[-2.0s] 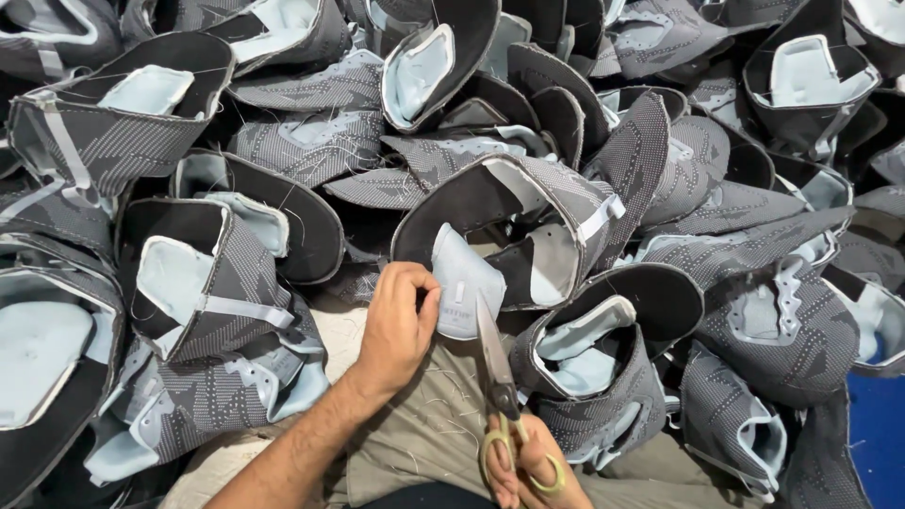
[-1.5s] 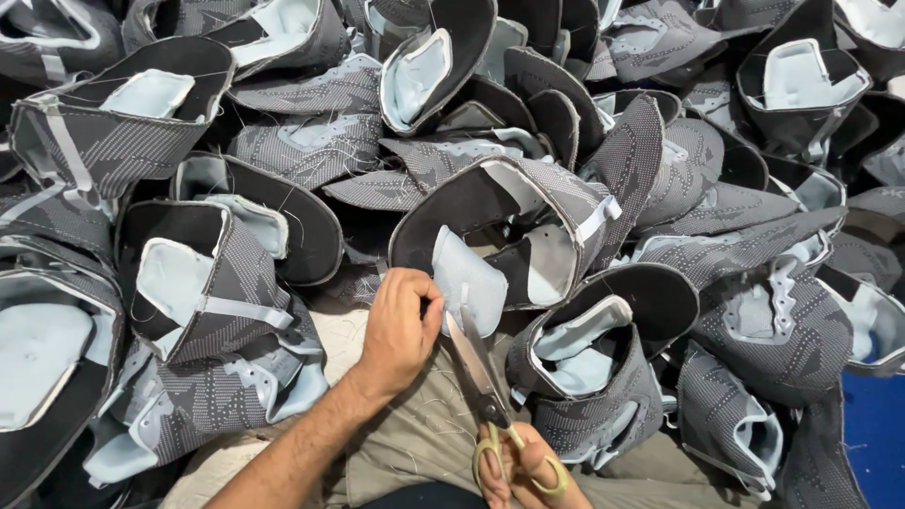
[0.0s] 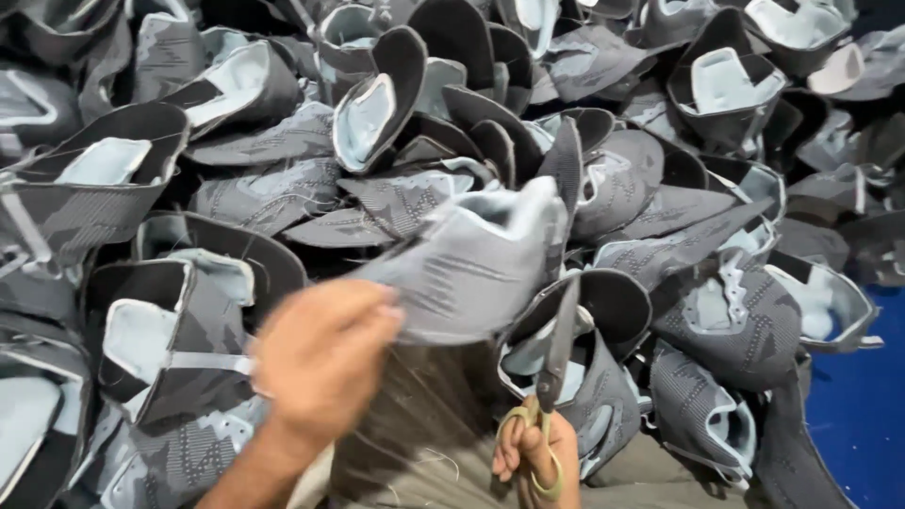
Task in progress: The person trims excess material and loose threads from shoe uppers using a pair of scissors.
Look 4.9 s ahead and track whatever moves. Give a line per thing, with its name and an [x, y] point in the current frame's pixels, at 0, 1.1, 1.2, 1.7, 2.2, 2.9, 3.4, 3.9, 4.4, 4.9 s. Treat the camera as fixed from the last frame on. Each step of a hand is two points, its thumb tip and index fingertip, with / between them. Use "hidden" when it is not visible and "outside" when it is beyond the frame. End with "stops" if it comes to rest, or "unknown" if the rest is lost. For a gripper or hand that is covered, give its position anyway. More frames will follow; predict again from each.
scissors with yellow-green handles: [547, 385] [504, 420] [492, 418] [539, 381] [562, 400] [557, 392] [567, 400] [577, 408] [569, 415] [399, 384]
grey knit shoe upper: [460, 269] [461, 285] [466, 284] [403, 196] hidden hidden hidden hidden hidden hidden
grey knit shoe upper with heel loop: [492, 148] [492, 148] [492, 148] [492, 148] [492, 148] [511, 145] [500, 358] [408, 350] [321, 187] [234, 138]
grey patterned shoe upper: hidden hidden hidden hidden hidden [503, 186] [504, 143] [467, 182] [494, 166] [409, 129]
left hand: [386, 319]/[389, 311] [349, 258]/[352, 266] [376, 275]/[364, 268] [337, 304]/[272, 265] [491, 221]/[470, 173] [492, 155]/[501, 151] [413, 301]/[439, 240] [375, 281]/[336, 207] [328, 271]/[311, 252] [259, 271]/[224, 264]
right hand: [527, 432]/[515, 437] [493, 473]/[484, 463] [489, 479]/[486, 478] [518, 426]/[506, 416] [542, 434]/[524, 434] [538, 423]/[528, 431] [542, 443]/[532, 436] [546, 432]/[534, 440] [537, 450]/[529, 443] [433, 444]/[384, 459]

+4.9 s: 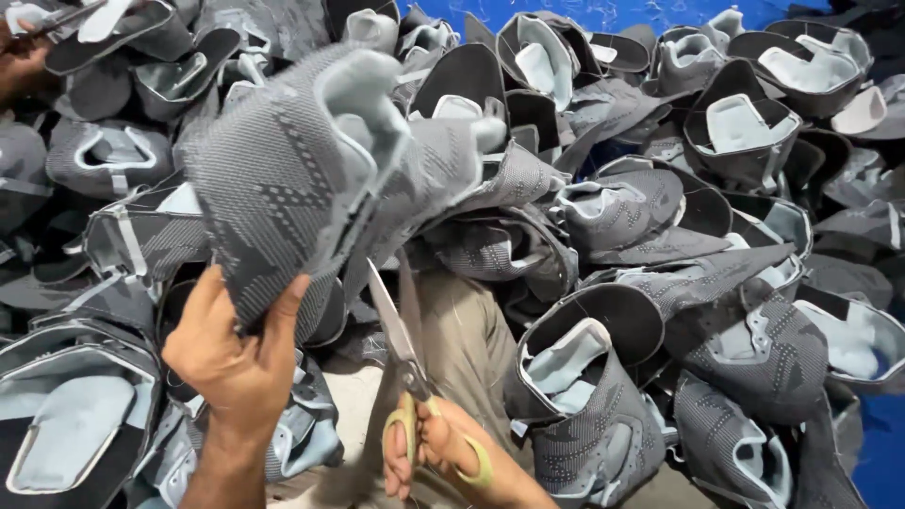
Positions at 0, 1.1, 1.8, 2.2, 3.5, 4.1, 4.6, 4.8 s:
scissors with yellow-green handles: [414, 379] [437, 370] [521, 427] [502, 422] [486, 365] [475, 389] [473, 385] [468, 378]
grey knit shoe upper with heel loop: [290, 177] [242, 246] [462, 275] [470, 275] stops
grey patterned shoe upper: [431, 170] [464, 170] stops
left hand: [302, 275]/[277, 268] [255, 389]/[225, 372] [450, 344]/[435, 308] [447, 315]/[446, 294] [421, 306]/[419, 309] [410, 306]/[410, 307] [415, 303]/[412, 298] [409, 309]/[411, 301]
right hand: [440, 427]/[402, 451] [449, 408]/[427, 426] [522, 472]/[511, 481] [523, 458]/[496, 485] [500, 397]/[488, 429] [499, 420]/[484, 459] [506, 402]/[482, 448] [498, 394]/[480, 441]

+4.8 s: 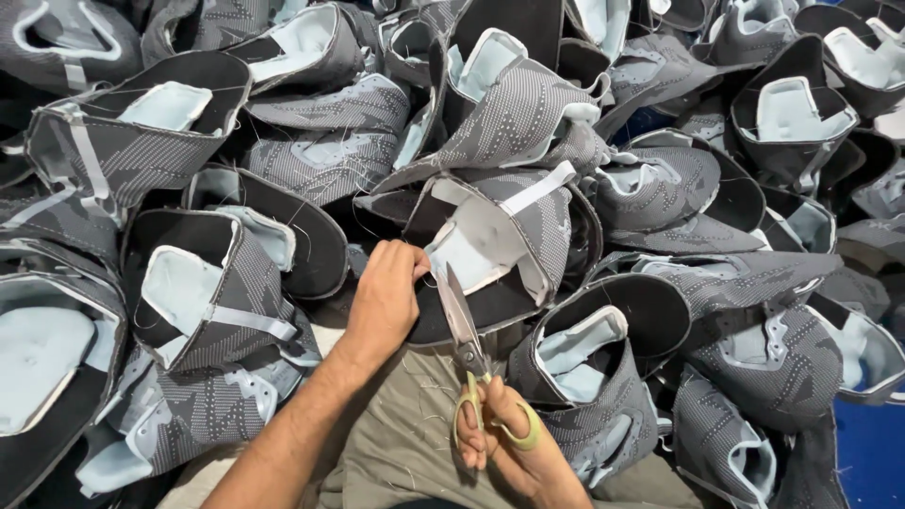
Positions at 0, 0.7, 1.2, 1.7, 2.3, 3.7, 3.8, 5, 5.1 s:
scissors with yellow-green handles: [471, 358] [473, 363] [514, 400] [511, 391] [503, 377] [516, 348] [503, 349] [496, 374] [502, 361]
left hand: [413, 273]/[418, 266] [350, 247]/[356, 242] [490, 263]/[490, 239] [468, 256]/[475, 249] [463, 241]/[459, 239] [472, 244]/[465, 242] [471, 246]/[463, 243] [468, 262]/[464, 261] [466, 264]/[461, 263]
right hand: [503, 380]/[475, 425] [493, 395]/[474, 430] [532, 451]/[501, 464] [534, 433]/[499, 448] [537, 424]/[497, 434] [543, 383]/[511, 408] [540, 383]/[504, 408] [534, 422]/[487, 435] [527, 409]/[492, 426]

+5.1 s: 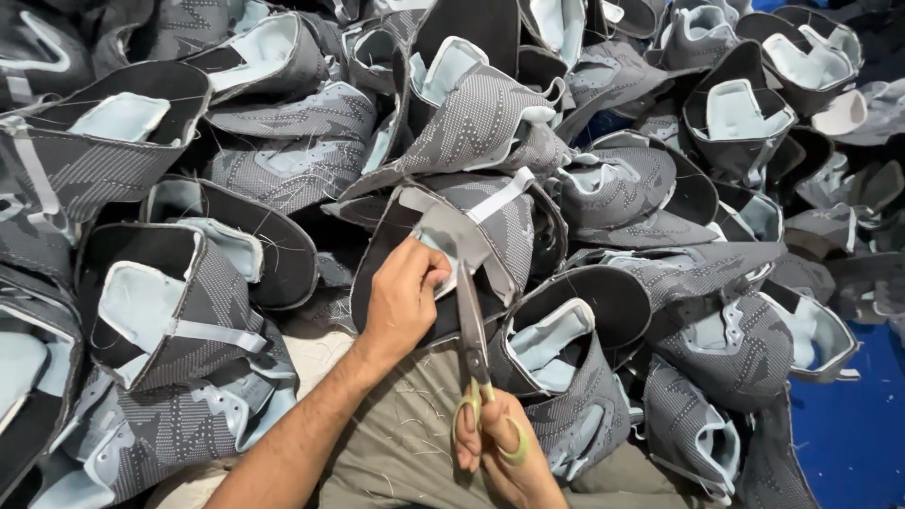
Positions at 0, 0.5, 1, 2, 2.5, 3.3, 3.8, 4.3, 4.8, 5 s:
scissors with yellow-green handles: [478, 363] [467, 369] [470, 385] [452, 357] [451, 367] [476, 387] [516, 406] [494, 337] [501, 333] [504, 336]
grey knit shoe upper with heel loop: [445, 254] [451, 265] [446, 268] [442, 275] [442, 276] [445, 279] [410, 209] [451, 229] [465, 243] [469, 247]
left hand: [439, 269]/[434, 267] [445, 256]/[420, 211] [417, 255]/[403, 251] [426, 271]/[407, 275] [426, 275]/[410, 278] [379, 258]/[367, 235] [417, 288]/[397, 250] [433, 295]/[431, 260] [446, 309]/[440, 274] [448, 312]/[442, 273]
right hand: [503, 410]/[469, 429] [475, 412]/[464, 440] [500, 434]/[462, 447] [469, 394]/[449, 422] [438, 407]/[444, 421] [460, 422]/[459, 441] [483, 431]/[492, 430] [464, 385]/[525, 351] [473, 375]/[533, 355] [485, 372]/[535, 365]

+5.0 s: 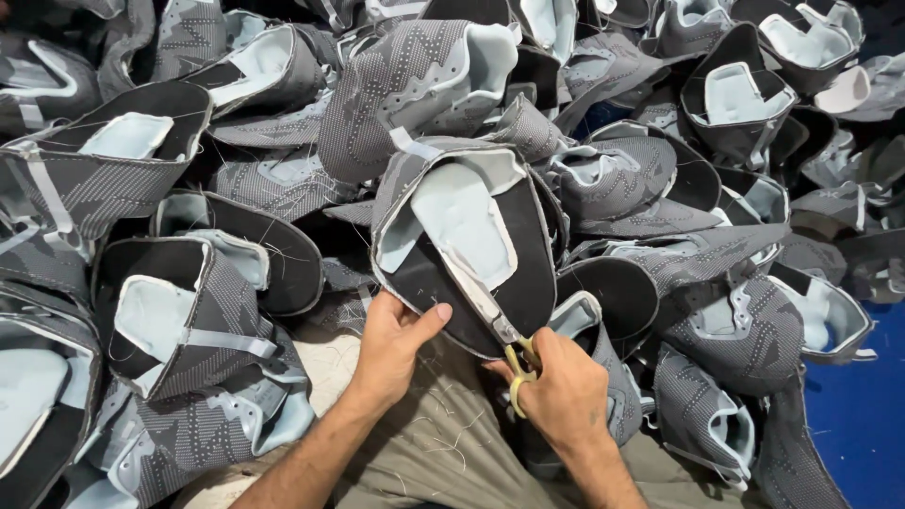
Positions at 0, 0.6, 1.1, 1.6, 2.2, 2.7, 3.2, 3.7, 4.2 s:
scissors with yellow-green handles: [503, 331] [503, 329] [585, 325] [543, 368] [556, 391] [496, 399] [477, 370] [470, 379] [458, 356]
grey knit shoe upper with heel loop: [464, 245] [472, 245] [437, 239] [457, 219] [456, 219] [469, 248] [477, 242] [465, 250] [468, 249]
left hand: [446, 310]/[438, 272] [455, 315]/[449, 278] [390, 273]/[386, 243] [390, 256]/[376, 220] [451, 323]/[477, 279] [416, 300]/[410, 271] [427, 277]/[428, 270] [416, 259]/[415, 251] [395, 270]/[396, 266]
right hand: [487, 367]/[536, 358] [482, 371]/[537, 361] [568, 374]/[542, 368] [498, 387]/[527, 382] [512, 407]/[527, 409] [489, 442]/[487, 437] [508, 401]/[482, 430] [504, 413]/[475, 438] [487, 388]/[466, 419]

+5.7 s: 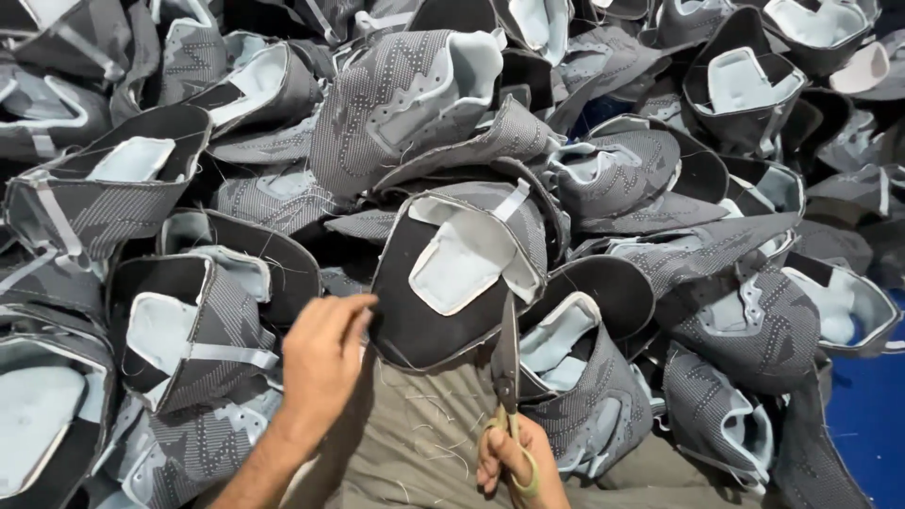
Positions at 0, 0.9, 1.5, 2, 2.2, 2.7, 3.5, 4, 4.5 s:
scissors with yellow-green handles: [506, 389] [522, 427] [527, 449] [514, 450] [510, 457] [514, 451] [509, 429] stops
left hand: [378, 321]/[380, 308] [426, 368]/[433, 329] [457, 370]/[440, 342] [445, 349]/[437, 343] [446, 352]/[436, 346] [455, 349]/[454, 326] [439, 339]/[435, 330] [444, 348]/[434, 339] [440, 347]/[432, 336]
right hand: [495, 429]/[493, 444] [549, 481]/[514, 485] [571, 495]/outside [567, 487]/outside outside [567, 493]/outside [550, 471]/[526, 502] [531, 482]/outside [547, 477]/[524, 506]

